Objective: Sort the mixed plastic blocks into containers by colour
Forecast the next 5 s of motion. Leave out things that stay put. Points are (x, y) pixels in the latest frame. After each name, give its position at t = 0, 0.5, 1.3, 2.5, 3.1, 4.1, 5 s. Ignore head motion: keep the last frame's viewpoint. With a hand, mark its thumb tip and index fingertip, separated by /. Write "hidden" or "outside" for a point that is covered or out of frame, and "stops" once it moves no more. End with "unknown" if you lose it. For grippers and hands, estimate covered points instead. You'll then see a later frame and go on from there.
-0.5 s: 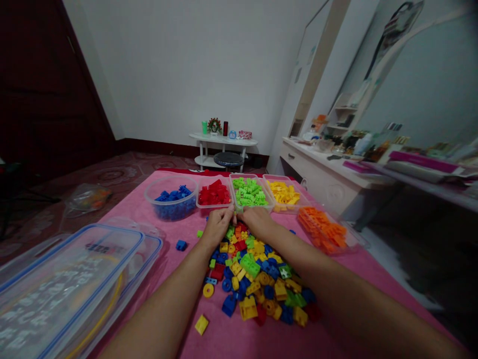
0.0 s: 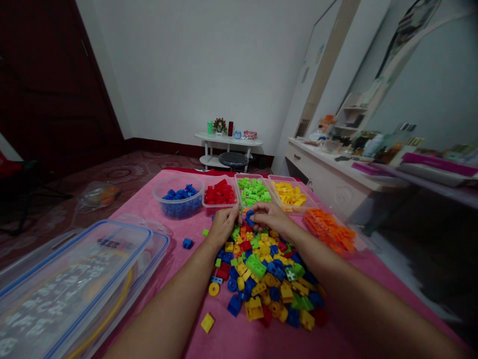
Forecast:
pile of mixed plastic blocks: (267, 275) (267, 275) (267, 275) (267, 259) (261, 269) stops
round blue block: (249, 216) (227, 202) (191, 178) hidden hidden hidden hidden
left hand: (239, 205)/(242, 224) (238, 205)/(243, 223) (244, 219)/(248, 220) (247, 216)/(243, 223) stops

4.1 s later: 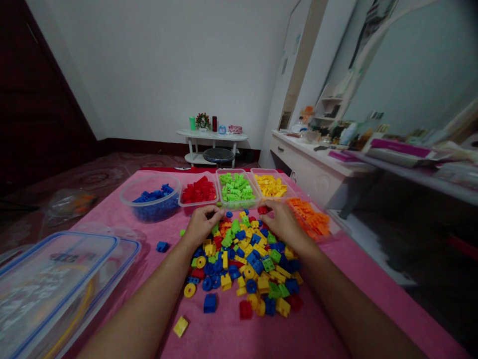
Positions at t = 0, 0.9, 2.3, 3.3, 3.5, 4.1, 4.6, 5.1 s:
pile of mixed plastic blocks: (244, 262) (244, 262) (244, 262) (241, 261) (235, 261) (223, 273) (221, 274) (223, 268)
small red block: (263, 210) (255, 214) (196, 192) hidden hidden hidden hidden hidden
left hand: (225, 212)/(224, 219) (225, 211)/(224, 219) (222, 211)/(223, 217) (224, 212)/(223, 219) (224, 210)/(223, 218) (201, 197)/(210, 206) (203, 197)/(210, 206) (206, 199)/(212, 207)
right hand: (263, 216)/(259, 212) (252, 222)/(252, 217) (198, 191)/(192, 192) (272, 290)/(278, 240) (253, 269)/(259, 230) (216, 236)/(208, 239) (225, 244)/(221, 244) (258, 211)/(248, 209)

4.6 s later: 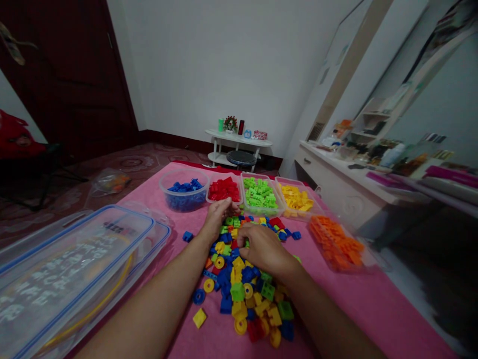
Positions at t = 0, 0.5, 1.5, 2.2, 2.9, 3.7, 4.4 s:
pile of mixed plastic blocks: (243, 277) (252, 272) stops
red block: (277, 223) (276, 221) (289, 220) (233, 187) hidden hidden hidden
red square brick: (255, 330) (255, 330) (255, 330) (255, 330) (255, 330) (255, 330) (269, 254)
left hand: (232, 197)/(237, 208) (235, 200)/(238, 209) (236, 201)/(239, 210) (236, 202)/(238, 212) (237, 202)/(239, 213) (238, 202)/(239, 213) (241, 205)/(241, 214)
right hand: (247, 248)/(243, 247) (283, 222)/(271, 217) (284, 225)/(281, 222) (235, 190)/(236, 186) (306, 329)/(298, 306) (272, 338)/(254, 322) (268, 261)/(270, 263)

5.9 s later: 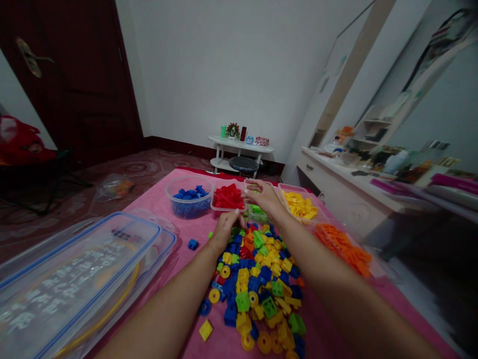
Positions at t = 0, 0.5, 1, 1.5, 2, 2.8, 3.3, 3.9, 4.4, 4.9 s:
small yellow block: hidden hidden (280, 241) (275, 238) (295, 200) hidden hidden hidden hidden hidden
blue square block: (193, 244) (193, 244) (193, 244) (193, 244) (193, 244) (193, 244) (193, 244) (251, 214) hidden hidden
small blue block: (304, 243) (304, 243) (304, 243) (304, 243) (304, 243) (304, 243) (304, 243) (304, 243) (302, 240) (291, 224)
right hand: (244, 191)/(245, 185) (269, 242)/(258, 236) (283, 243)/(277, 239) (274, 241)/(271, 239) (291, 197)/(291, 200) (272, 246)/(267, 240) (208, 236)/(196, 240) (248, 218)/(241, 216) (305, 243)/(298, 240) (281, 225)/(276, 222)

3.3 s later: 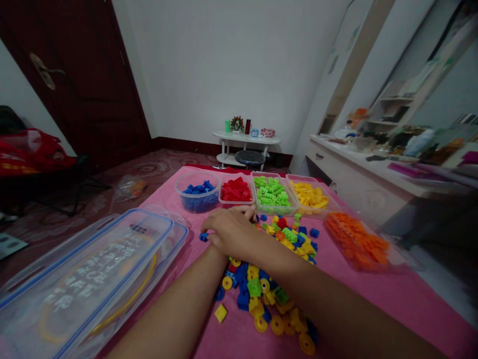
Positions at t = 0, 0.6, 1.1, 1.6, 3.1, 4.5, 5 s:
blue square block: (204, 236) (259, 206) hidden hidden hidden hidden hidden
small blue block: (314, 232) (314, 232) (313, 229) (301, 214) hidden hidden hidden
blue brick: hidden hidden hidden (242, 276) (243, 263) hidden hidden
right hand: (218, 227)/(207, 231) (255, 209)/(249, 208) (316, 232)/(309, 230) (289, 215)/(284, 212) (241, 269)/(238, 265) (293, 201)/(288, 202) (294, 201)/(289, 204)

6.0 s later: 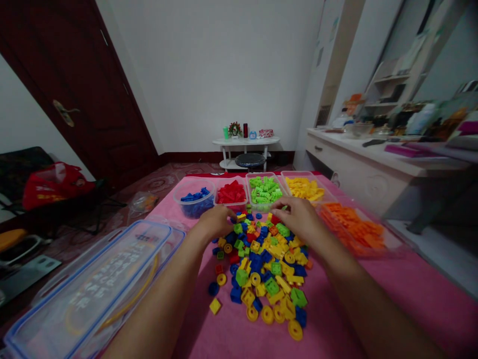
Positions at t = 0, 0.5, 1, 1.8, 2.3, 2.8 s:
small lime green block: hidden hidden hidden (247, 217) (255, 219) (257, 198)
green square block: hidden hidden (272, 213) (269, 210) (258, 207) (259, 195)
left hand: (231, 228)/(238, 222) (230, 237)/(236, 230) (251, 223)/(254, 220) (254, 227)/(257, 225) (256, 204)/(264, 210) (262, 187)/(264, 192)
right hand: (274, 211)/(269, 212) (283, 230)/(277, 221) (277, 219)/(272, 211) (269, 217)/(265, 205) (260, 215)/(253, 201) (291, 189)/(285, 183)

